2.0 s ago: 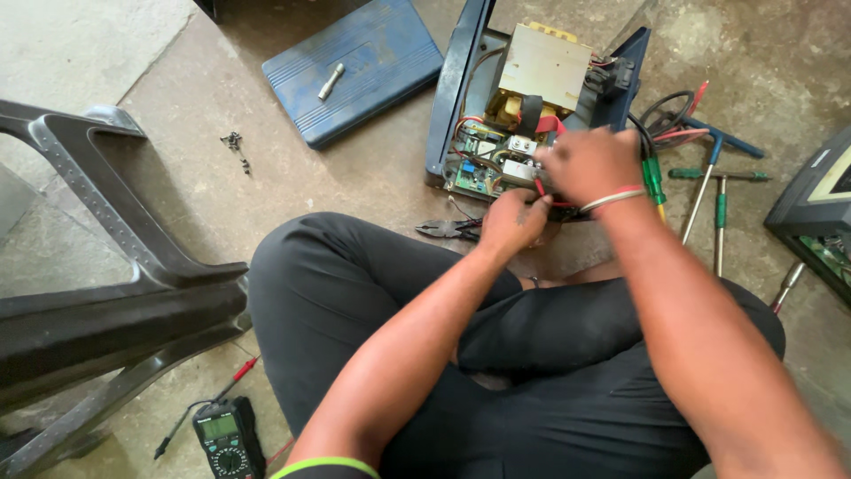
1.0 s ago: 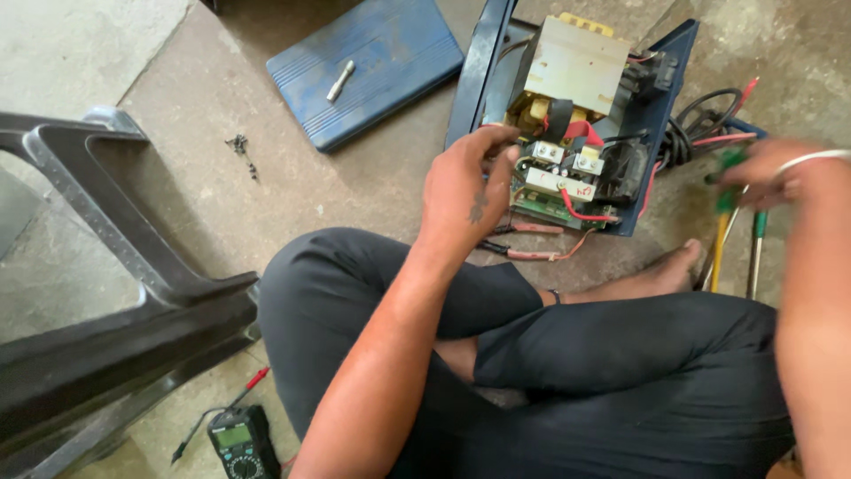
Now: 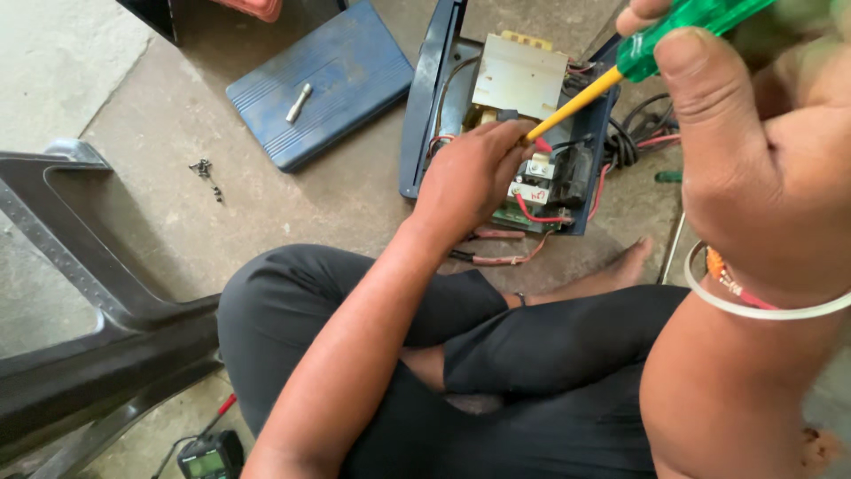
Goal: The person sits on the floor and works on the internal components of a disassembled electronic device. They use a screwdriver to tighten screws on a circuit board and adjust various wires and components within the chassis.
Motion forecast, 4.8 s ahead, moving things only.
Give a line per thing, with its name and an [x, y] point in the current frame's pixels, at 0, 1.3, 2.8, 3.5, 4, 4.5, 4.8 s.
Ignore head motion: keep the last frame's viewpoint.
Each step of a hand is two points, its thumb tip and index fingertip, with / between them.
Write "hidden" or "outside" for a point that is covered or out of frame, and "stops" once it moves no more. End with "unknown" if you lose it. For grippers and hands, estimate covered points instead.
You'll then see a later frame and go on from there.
screwdriver with green handle and yellow shaft: [614, 76] [568, 85] [569, 53] [559, 72] [564, 66] [544, 56] [556, 53]
left hand: [527, 146]/[532, 129] [514, 143]/[514, 133] [528, 128]/[526, 104] [531, 128]/[521, 102] [526, 129]/[519, 107] [530, 126]/[516, 112] [524, 123]/[522, 106]
right hand: [649, 35]/[660, 28] [620, 85]/[693, 30] [531, 86]/[534, 64] [534, 77]/[535, 68] [529, 81]/[536, 69] [536, 76]/[532, 64] [533, 77]/[527, 61]

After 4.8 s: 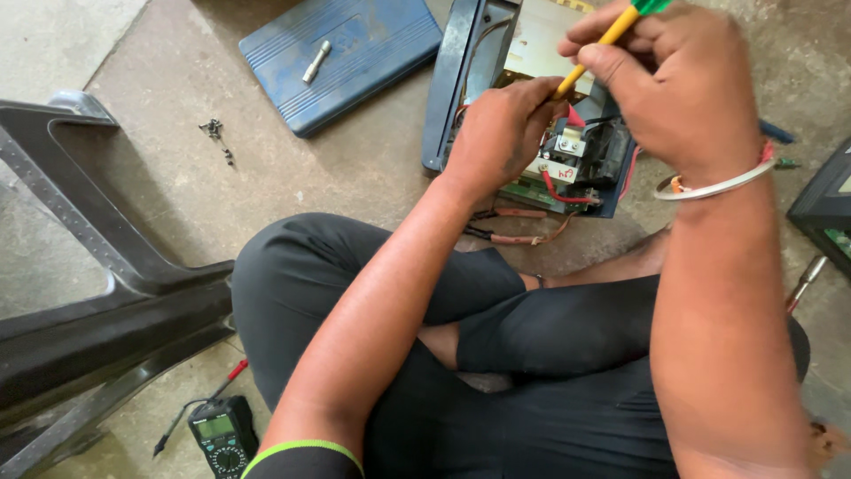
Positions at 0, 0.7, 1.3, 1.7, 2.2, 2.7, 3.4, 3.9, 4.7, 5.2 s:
screwdriver with green handle and yellow shaft: [621, 25] [627, 38] [660, 74] [662, 58] [645, 34] [660, 55] [635, 54] [647, 44] [644, 41] [653, 50]
left hand: [565, 103]/[565, 85] [571, 111]/[572, 95] [579, 121]/[571, 105] [581, 122]/[568, 106] [569, 109]/[575, 92] [570, 116]/[577, 97] [568, 116]/[575, 94] [577, 114]/[573, 100] [564, 114]/[571, 97] [578, 121]/[573, 101]
right hand: [591, 50]/[586, 32] [596, 57]/[593, 49] [618, 91]/[608, 62] [614, 72]/[615, 70] [609, 69]/[611, 36] [603, 70]/[607, 48] [615, 80]/[602, 37] [612, 63]/[610, 45] [610, 63]/[623, 56] [604, 66]/[615, 59]

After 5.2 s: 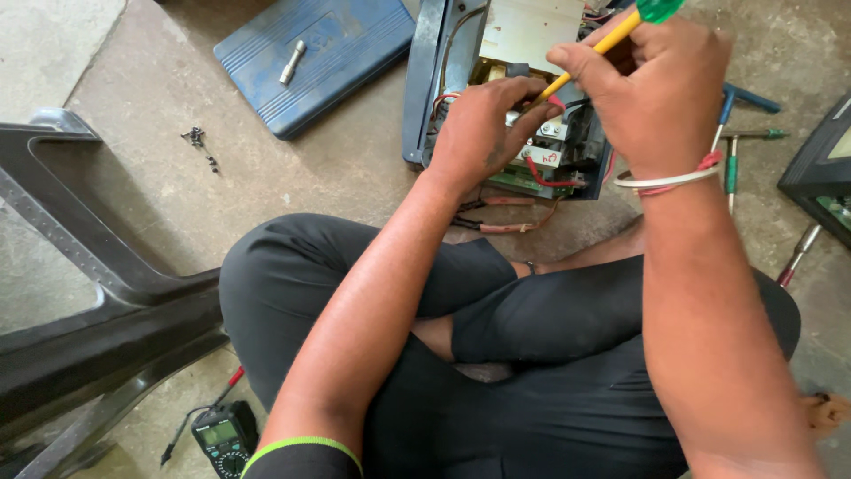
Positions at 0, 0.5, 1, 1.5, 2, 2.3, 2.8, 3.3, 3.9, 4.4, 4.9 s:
screwdriver with green handle and yellow shaft: [618, 32] [597, 23] [602, 27] [599, 30] [589, 20] [586, 25] [637, 11] [644, 18] [652, 26] [609, 39] [599, 50]
black digital multimeter: [226, 443] [226, 443] [226, 443] [226, 443] [226, 443] [226, 443] [238, 459] [216, 424] stops
left hand: [553, 108]/[547, 89] [551, 103]/[544, 87] [544, 101]/[538, 88] [543, 105]/[540, 92] [536, 101]/[534, 81] [500, 164]/[494, 125] outside outside [565, 107]/[570, 23] [551, 86]/[545, 78] [553, 89]/[553, 69]
right hand: [570, 52]/[581, 44] [574, 47]/[581, 34] [572, 43]/[565, 35] [563, 50]/[570, 42] [567, 32]/[568, 33] [575, 40]/[565, 25] [607, 32]/[601, 25] unknown

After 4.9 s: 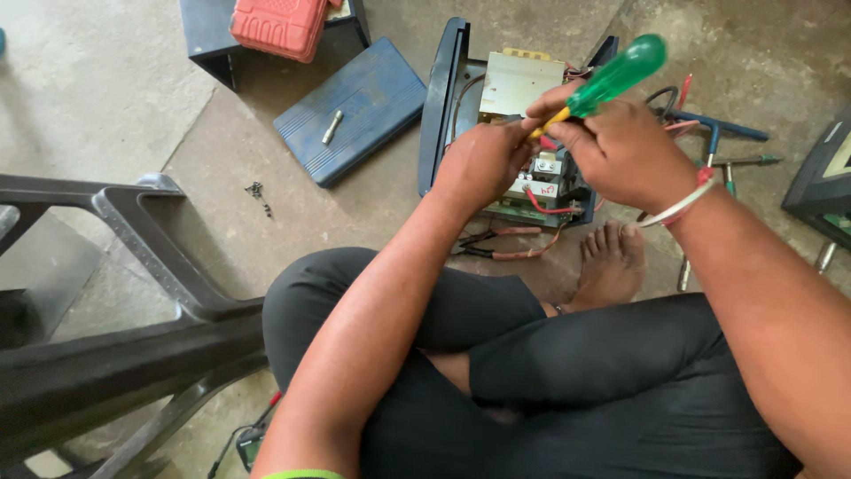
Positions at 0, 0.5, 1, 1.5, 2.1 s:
screwdriver with green handle and yellow shaft: [561, 116] [528, 110] [559, 86] [562, 87] [570, 88]
left hand: [533, 145]/[532, 129] [532, 132]/[524, 132] [544, 131]/[529, 128] stops
right hand: [554, 126]/[538, 112] [524, 123]/[543, 114] [531, 89]/[538, 83] [539, 93]/[536, 89] [580, 62]/outside

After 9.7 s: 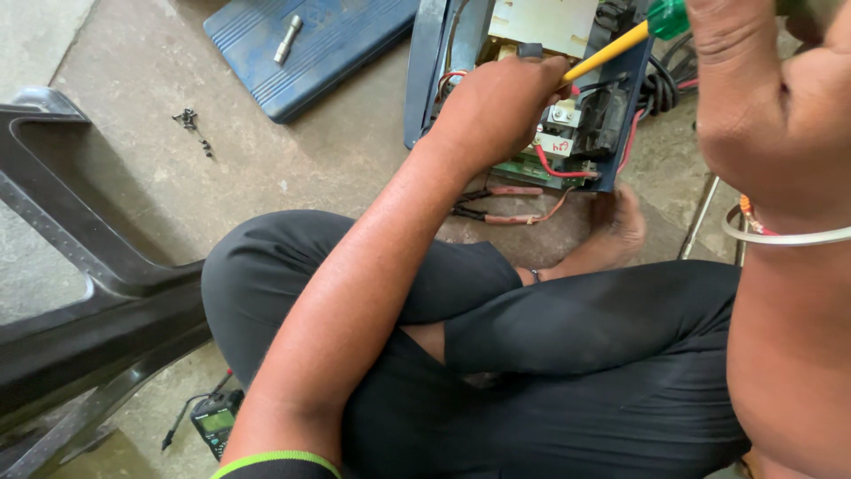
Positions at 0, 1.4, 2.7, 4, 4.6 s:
screwdriver with green handle and yellow shaft: [638, 33] [630, 20] outside [581, 55] [641, 19]
left hand: [555, 92]/[559, 86] [564, 84]/[557, 85] [550, 94]/[548, 80] [546, 98]/[548, 68] [565, 103]/[548, 98]

